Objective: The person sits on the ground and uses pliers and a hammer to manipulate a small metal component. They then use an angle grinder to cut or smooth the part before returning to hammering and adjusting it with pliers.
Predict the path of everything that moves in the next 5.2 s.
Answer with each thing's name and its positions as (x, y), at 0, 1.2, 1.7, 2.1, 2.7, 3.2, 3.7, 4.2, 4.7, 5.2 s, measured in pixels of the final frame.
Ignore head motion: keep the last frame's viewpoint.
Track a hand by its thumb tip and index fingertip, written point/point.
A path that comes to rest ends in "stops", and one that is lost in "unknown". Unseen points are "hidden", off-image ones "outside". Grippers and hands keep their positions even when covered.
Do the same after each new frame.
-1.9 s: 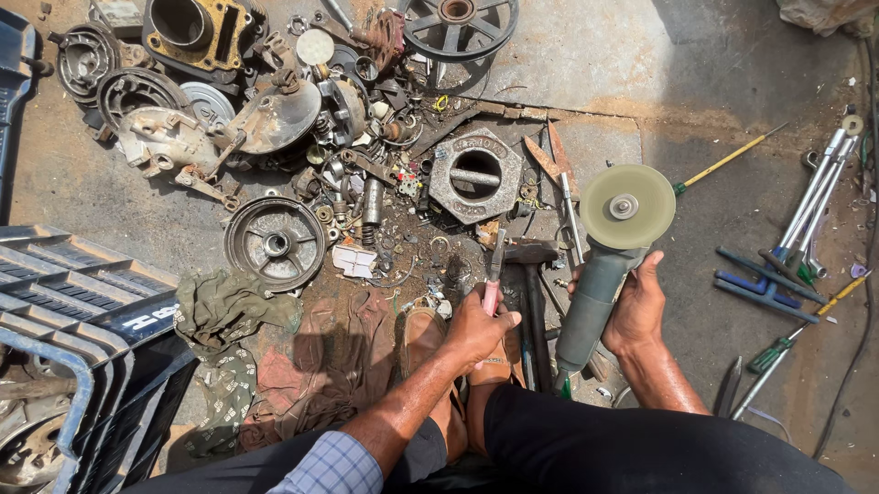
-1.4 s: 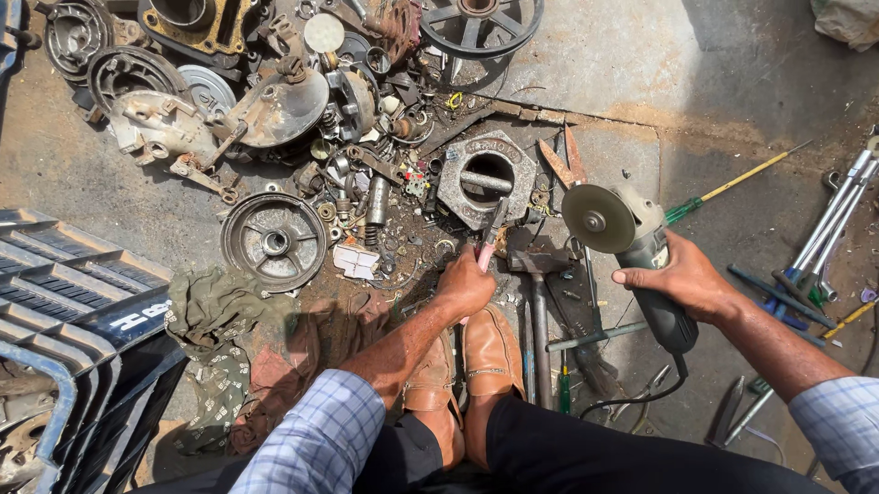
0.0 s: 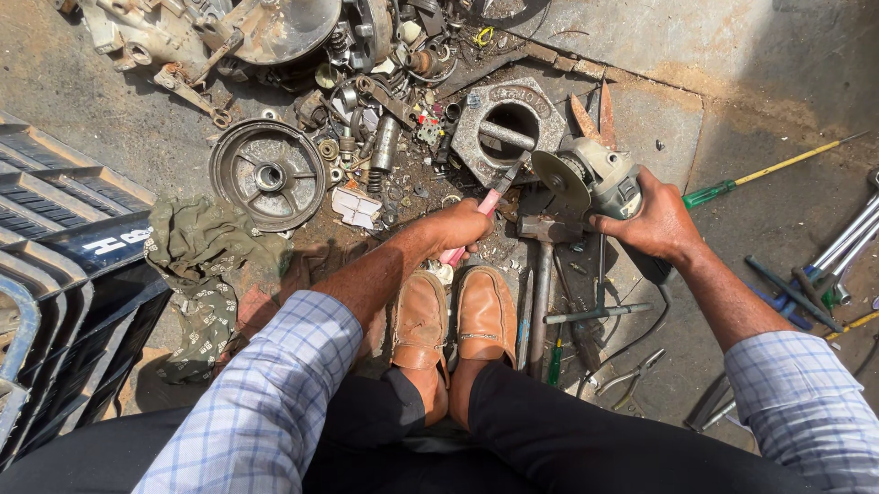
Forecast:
grey angle grinder: (611, 192) (595, 238) (616, 235) (668, 259) (722, 286) (715, 287) (731, 286) stops
pliers with pink and red handles: (489, 203) (500, 208) (470, 214) (455, 225) (463, 228) (483, 231) (505, 256) (496, 262) (497, 268) (491, 269)
small metal component: (525, 158) (524, 159) (492, 160) (474, 168) (485, 171) (506, 171) (548, 209) (555, 224) (566, 235) (567, 243)
left hand: (491, 231)/(492, 223) (495, 242)/(485, 218) (482, 240)/(480, 230) (469, 251)/(472, 239) (476, 255)/(477, 244) (486, 264)/(491, 246) (504, 293)/(507, 275) (474, 301)/(499, 269) (469, 304)/(495, 276) (464, 294)/(489, 260)
right hand: (583, 219)/(612, 167) (566, 236)/(588, 220) (638, 211)/(604, 222) (691, 231)/(646, 234) (715, 261)/(703, 251) (725, 269)/(746, 276) (557, 223)/(551, 228) (573, 231)/(584, 233) (579, 241)/(583, 234) (573, 246)/(579, 237)

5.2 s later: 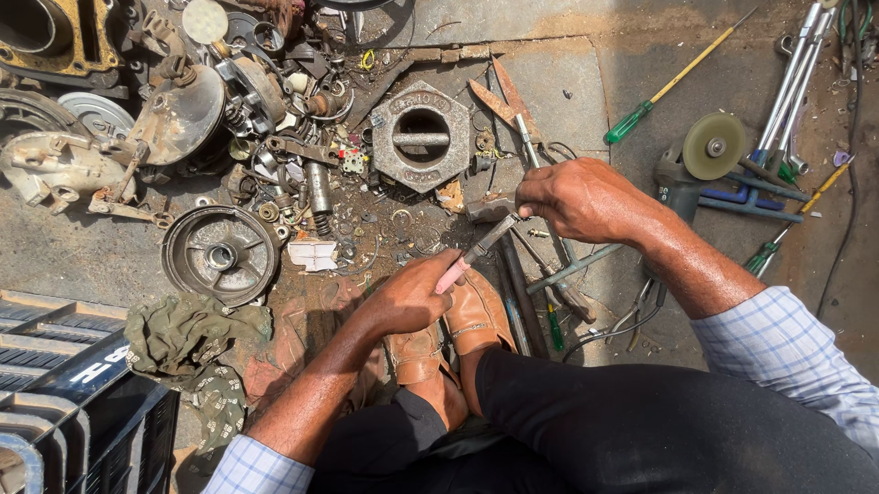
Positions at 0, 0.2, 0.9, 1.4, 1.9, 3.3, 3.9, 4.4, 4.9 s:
pliers with pink and red handles: (463, 263) (458, 257) (451, 259) (448, 255) (438, 235) (440, 238) (427, 225) (362, 163) (374, 177)
small metal component: (521, 214) (515, 212) (505, 218) (509, 217) (508, 213) hidden hidden hidden (453, 196)
left hand: (446, 296)/(459, 256) (446, 280)/(452, 243) (451, 295)/(444, 262) (443, 286)/(443, 258) (407, 262)/(430, 231) (463, 251)/(398, 188) (372, 183)/(380, 182) (281, 109)/(293, 117) (303, 138)/(313, 141)
right hand: (525, 215)/(528, 205) (519, 211)/(529, 203) (506, 234)/(496, 216) (513, 232)/(507, 212) (506, 233)/(499, 201) (474, 253)/(496, 250) (461, 252)/(473, 236) (692, 210)/(738, 200) (672, 203)/(675, 200)

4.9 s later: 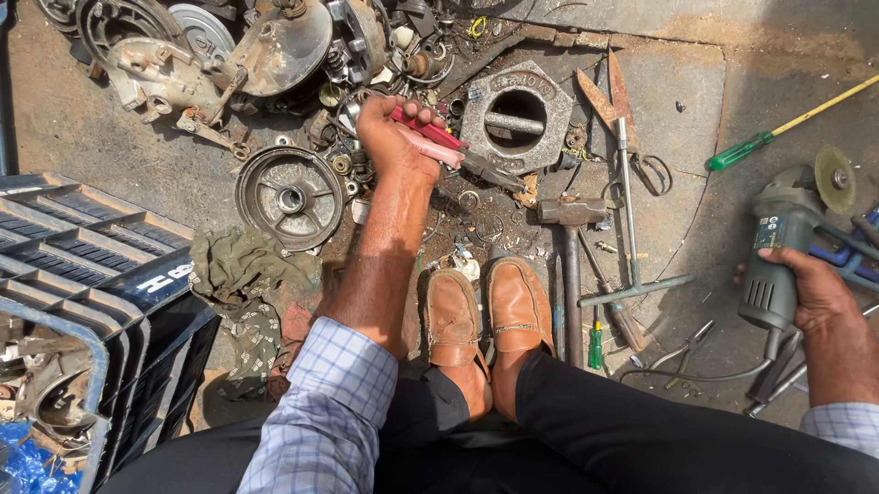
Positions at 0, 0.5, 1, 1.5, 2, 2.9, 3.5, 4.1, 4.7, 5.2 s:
pliers with pink and red handles: (449, 151) (441, 162) (477, 193) (498, 212) (499, 210) (509, 218) (499, 219) (463, 244) (474, 247) (471, 234)
small metal component: (525, 188) (522, 197) (561, 222) (598, 235) (609, 223) (616, 216) (605, 210) (578, 229) stops
left hand: (389, 96)/(399, 101) (379, 104)/(387, 110) (410, 149)/(421, 143) (425, 174)/(440, 171) (412, 180)/(431, 169) (425, 200)/(436, 189) (413, 211)/(420, 197) (430, 243)/(403, 214) (466, 276)/(441, 229) (455, 259)/(459, 232)
right hand: (753, 246)/(753, 244) (734, 228)/(746, 220) (613, 254)/(635, 220) (593, 249)/(604, 232) (608, 238)/(618, 227) (606, 233)/(627, 224) (607, 223)/(617, 208) (575, 240)/(580, 223) stops

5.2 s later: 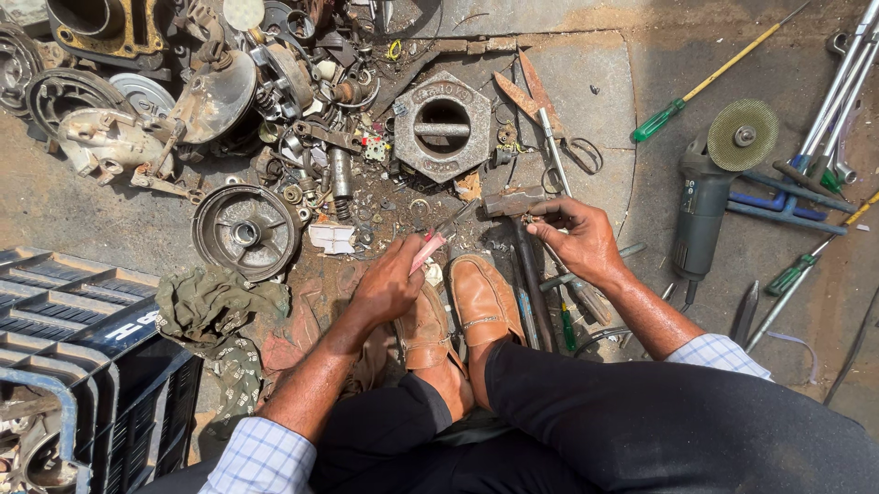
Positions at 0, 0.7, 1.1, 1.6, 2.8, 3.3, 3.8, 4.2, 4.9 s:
pliers with pink and red handles: (434, 242) (480, 258) (481, 256) (481, 255) (446, 241) (460, 223) (465, 220) stops
metal-handled hammer: (525, 250) (525, 250) (525, 250) (525, 250) (524, 247) (528, 239) (549, 209) (518, 190) (517, 171)
small metal component: (532, 218) (534, 215) (537, 209) (539, 207) (455, 178) (470, 159) (471, 160) hidden hidden
left hand: (423, 267)/(424, 241) (470, 293)/(463, 280) (470, 291)/(466, 259) (470, 292)/(467, 276) (465, 259)/(467, 256) (471, 236)/(480, 238) (469, 235)/(484, 238) (471, 240)/(488, 234) (476, 240)/(491, 234)
right hand: (531, 229)/(536, 214) (535, 225)/(537, 215) (537, 218)/(538, 207) (541, 214)/(540, 204) (521, 263)/(550, 253) (520, 266)/(538, 252) (544, 246)/(561, 215) (536, 218)/(539, 173) (535, 187)/(541, 152)

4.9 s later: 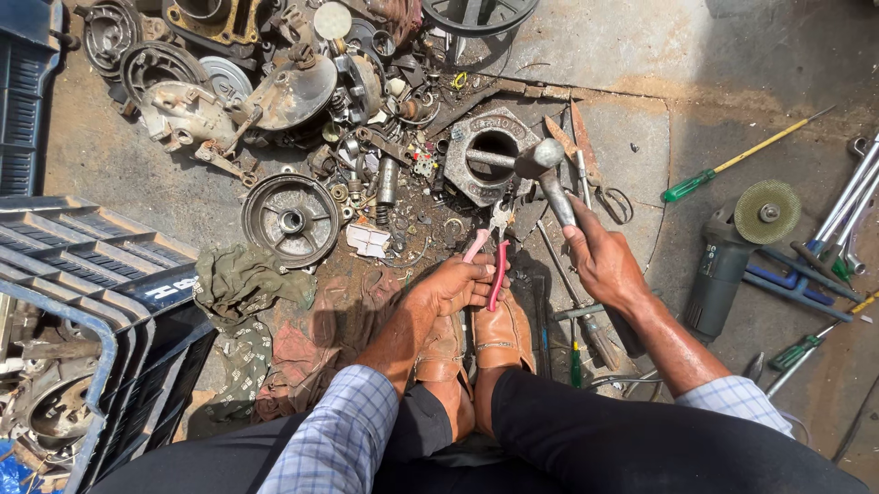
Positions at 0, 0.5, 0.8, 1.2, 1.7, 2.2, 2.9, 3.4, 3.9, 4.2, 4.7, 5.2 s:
pliers with pink and red handles: (492, 244) (493, 241) (495, 242) (494, 249) (490, 259) (460, 261) (450, 252) (496, 260) (504, 271) (498, 266) stops
metal-handled hammer: (560, 206) (566, 206) (572, 210) (572, 204) (592, 236) (597, 264) stops
small metal component: hidden (510, 189) (510, 188) hidden hidden hidden (518, 210) (541, 198) (556, 210) (553, 207) (555, 206) (560, 213)
left hand: (496, 268)/(510, 265) (495, 264)/(508, 261) (492, 264)/(505, 260) (497, 263)/(505, 264) (492, 278)/(502, 273) (465, 284)/(471, 273) (449, 283)/(456, 265) (493, 300)/(498, 250) (499, 313)/(497, 263) (498, 309)/(496, 253) (490, 306)/(492, 252) (485, 310)/(473, 268)
right hand: (566, 226)/(574, 195) (571, 222)/(578, 193) (573, 235)/(580, 198) (579, 228)/(585, 192) (588, 254)/(608, 243) (517, 240)/(507, 215) (513, 210)/(511, 189) (542, 210)/(552, 194) (555, 226)/(565, 206) (556, 220)/(559, 198) (557, 220)/(557, 197) (559, 226)/(561, 206)

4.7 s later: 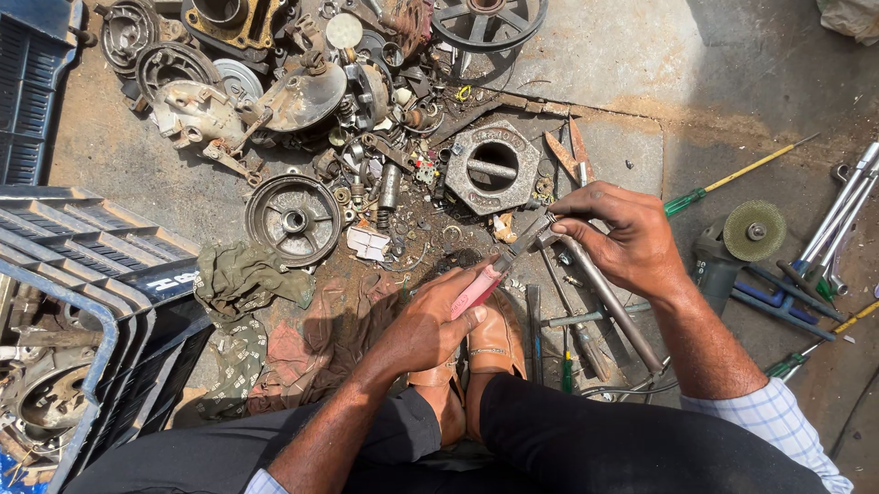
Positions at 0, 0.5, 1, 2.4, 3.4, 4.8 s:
pliers with pink and red handles: (492, 274) (492, 279) (491, 293) (431, 239) (436, 234) (435, 230)
metal-handled hammer: (592, 272) (592, 272) (592, 272) (571, 269) (508, 199) (495, 206)
small metal component: (552, 217) (557, 224) (550, 230) (464, 193) (466, 190) hidden
left hand: (485, 312)/(489, 259) (480, 316)/(470, 275) (487, 327)/(492, 319) (430, 264)/(422, 243) (429, 262)/(425, 241) (424, 260)/(420, 238)
right hand: (553, 230)/(554, 208) (555, 236)/(558, 216) (551, 243)/(550, 221) (561, 287)/(569, 278) (508, 232)/(506, 185) (507, 235)/(492, 190)

